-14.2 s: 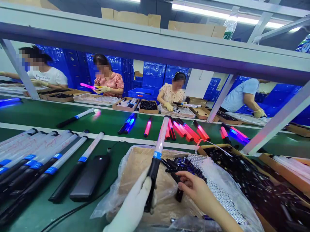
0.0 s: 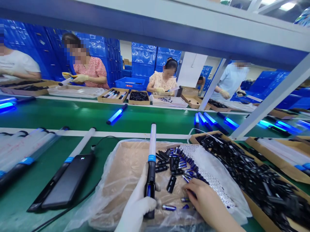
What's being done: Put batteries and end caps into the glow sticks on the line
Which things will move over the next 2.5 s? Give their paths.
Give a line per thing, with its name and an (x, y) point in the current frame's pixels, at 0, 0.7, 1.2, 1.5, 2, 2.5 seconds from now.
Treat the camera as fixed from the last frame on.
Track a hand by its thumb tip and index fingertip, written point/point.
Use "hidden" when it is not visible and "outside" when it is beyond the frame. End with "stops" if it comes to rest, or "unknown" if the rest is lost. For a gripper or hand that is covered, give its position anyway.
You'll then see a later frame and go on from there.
small blue battery: hidden hidden hidden (184, 189) (155, 192) hidden
left hand: (152, 203)/(145, 166) (149, 182)/(147, 170) (153, 189)/(145, 169) (150, 181)/(156, 176) (150, 181)/(152, 167) (152, 185)/(155, 175)
right hand: (191, 189)/(183, 191) (157, 186)/(158, 171) (186, 200)/(178, 202) (183, 182)/(176, 180) (163, 193)/(157, 190) (169, 182)/(165, 174)

